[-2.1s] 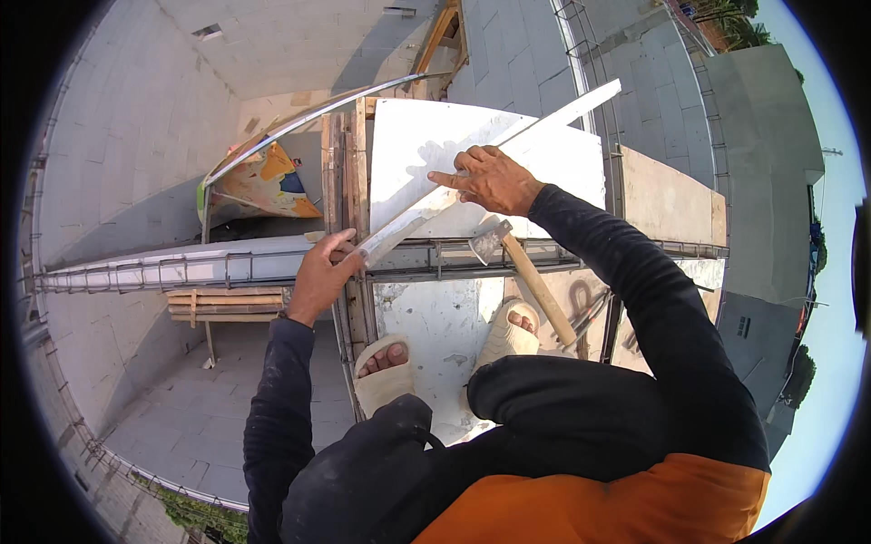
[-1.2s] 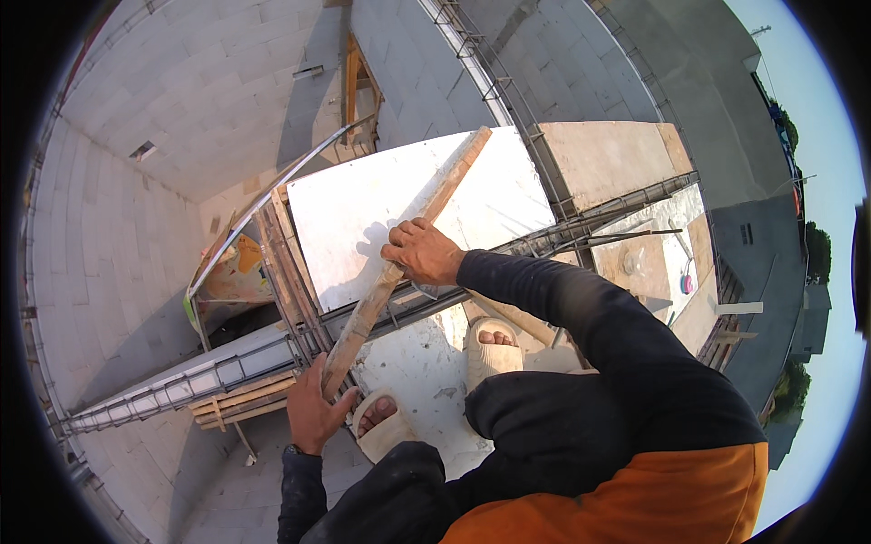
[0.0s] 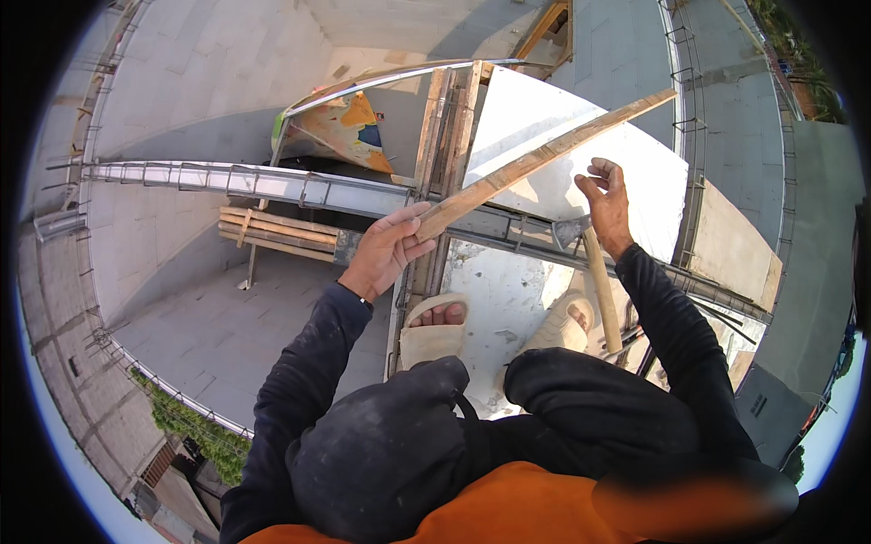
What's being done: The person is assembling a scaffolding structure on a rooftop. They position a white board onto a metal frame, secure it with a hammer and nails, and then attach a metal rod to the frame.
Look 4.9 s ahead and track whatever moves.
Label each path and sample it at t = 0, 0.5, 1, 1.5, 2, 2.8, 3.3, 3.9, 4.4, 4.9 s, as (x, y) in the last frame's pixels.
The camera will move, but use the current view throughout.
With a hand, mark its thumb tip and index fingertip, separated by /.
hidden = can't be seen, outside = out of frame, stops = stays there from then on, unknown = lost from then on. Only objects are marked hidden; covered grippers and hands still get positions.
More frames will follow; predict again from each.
white-painted wooden strip: (551, 151) (568, 134) (532, 130) (542, 129) (571, 125) (566, 101) (544, 139) (491, 143) (527, 125) (438, 185)
left hand: (415, 221)/(427, 207) (452, 237)/(472, 231) (486, 250)/(490, 239) (481, 252)/(490, 233) (467, 230)/(478, 212) (423, 191)/(430, 184) (338, 128)/(356, 123) (320, 63)/(338, 69) (482, 221)/(484, 208) (408, 325)/(416, 328)
right hand: (578, 178)/(587, 156) (546, 144)/(544, 148) (523, 135)/(536, 145) (536, 135)/(534, 145) (559, 138)/(557, 145) (548, 124)/(542, 118) (518, 167)/(505, 168) (537, 164)/(534, 160) (537, 62)/(526, 68) (439, 187)/(436, 197)

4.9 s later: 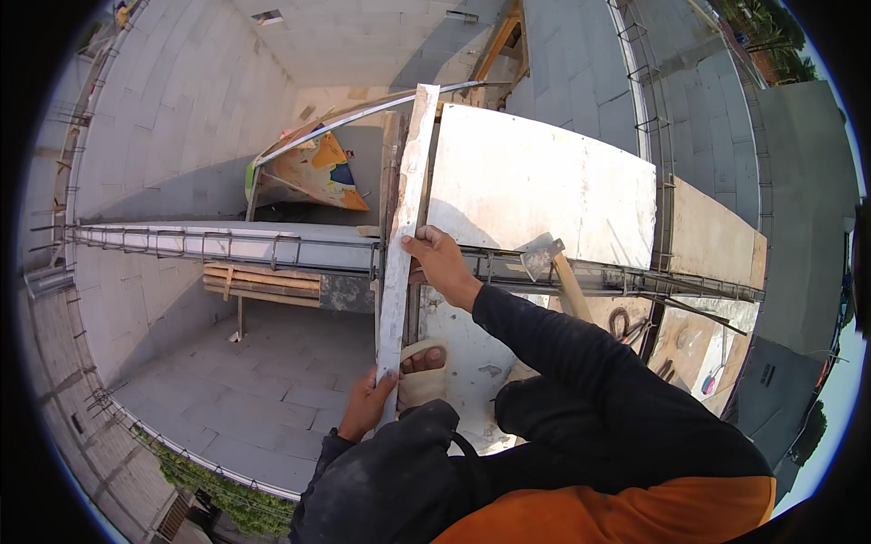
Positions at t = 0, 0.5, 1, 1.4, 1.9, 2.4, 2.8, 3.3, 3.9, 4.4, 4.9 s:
white-painted wooden strip: (403, 234) (420, 239) (420, 240) (425, 238) (426, 243) (416, 234) (425, 228) (462, 148) (465, 118) (449, 120) (451, 108)
left hand: (392, 373)/(401, 374) (409, 380)/(414, 382) (413, 381)/(413, 380) (417, 379)/(419, 375) (420, 376)/(420, 373) (392, 361)/(403, 369) (341, 321)/(323, 326) (323, 219)/(307, 197) (414, 264)/(402, 232) (424, 250)/(402, 204) (430, 244)/(406, 204)
right hand: (404, 237)/(402, 246) (421, 247)/(417, 254) (423, 246)/(419, 256) (428, 245)/(426, 253) (425, 241)/(432, 244) (441, 203)/(450, 198) (467, 206)/(457, 183) (468, 163)/(463, 170) (462, 113)/(461, 115) (446, 122)/(447, 124) (447, 123)/(455, 118)

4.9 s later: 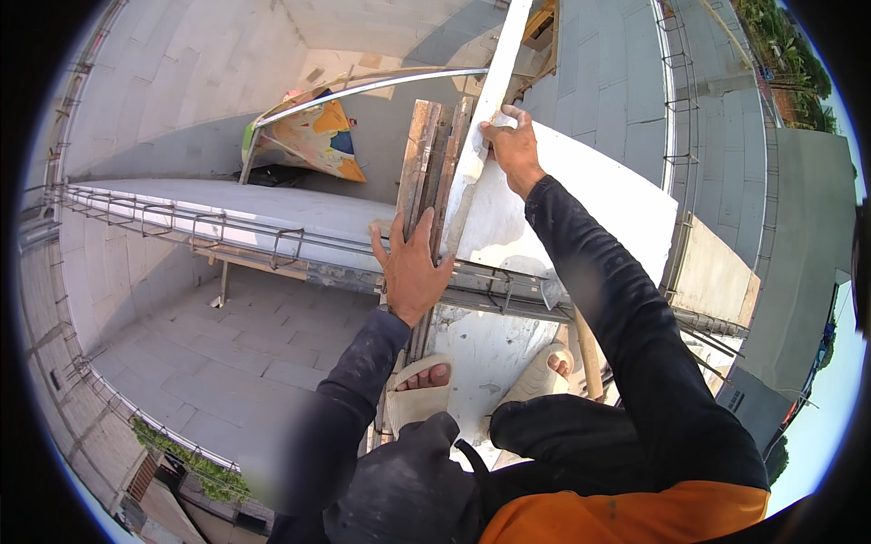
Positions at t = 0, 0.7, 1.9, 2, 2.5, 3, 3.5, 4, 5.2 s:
white-painted wooden strip: (489, 109) (486, 106) (488, 88) (486, 88) (455, 110) (473, 138) (470, 112) (467, 104) (491, 98)
left hand: (448, 257)/(428, 211) (449, 258)/(429, 212) (445, 260)/(425, 214) (442, 262)/(425, 215) (427, 262)/(417, 210) (429, 267)/(421, 207) (439, 257)/(422, 212) (439, 257)/(424, 211) (449, 259)/(431, 214)
right hand: (482, 125)/(489, 119) (487, 126)/(493, 121) (485, 96)/(493, 82) (483, 93)/(484, 91) (477, 94)/(481, 92) (499, 103)/(500, 100) (490, 107)/(491, 102) (491, 103)/(490, 97) (489, 94)/(475, 86)

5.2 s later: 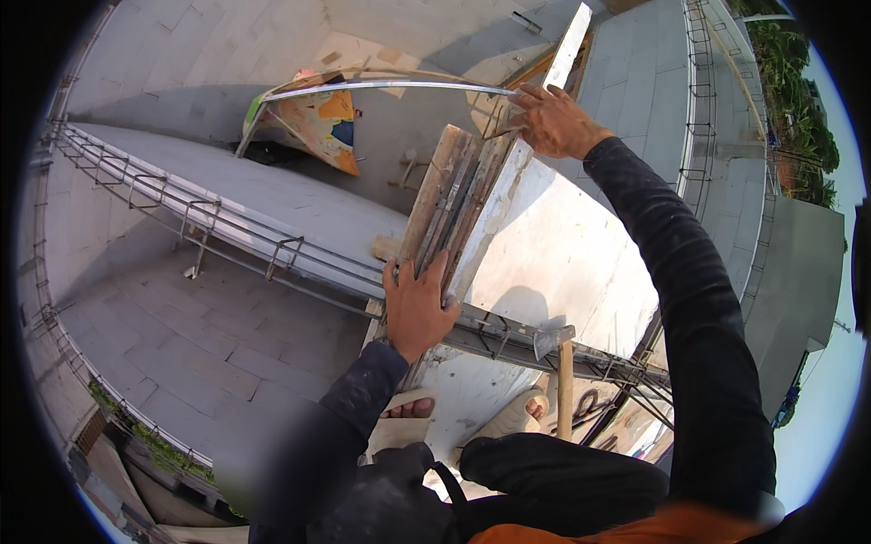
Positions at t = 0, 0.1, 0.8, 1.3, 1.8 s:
white-painted wooden strip: (524, 140) (523, 141) (575, 156) (665, 282) (680, 323)
left hand: (451, 299)/(442, 251) (452, 299)/(442, 251) (450, 299)/(437, 243) (522, 267)/(539, 221) (602, 327)/(584, 317)
right hand: (523, 135)/(510, 123) (526, 135)/(517, 128) (587, 132)/(584, 126) (683, 286)/(684, 272) (621, 322)/(622, 306)

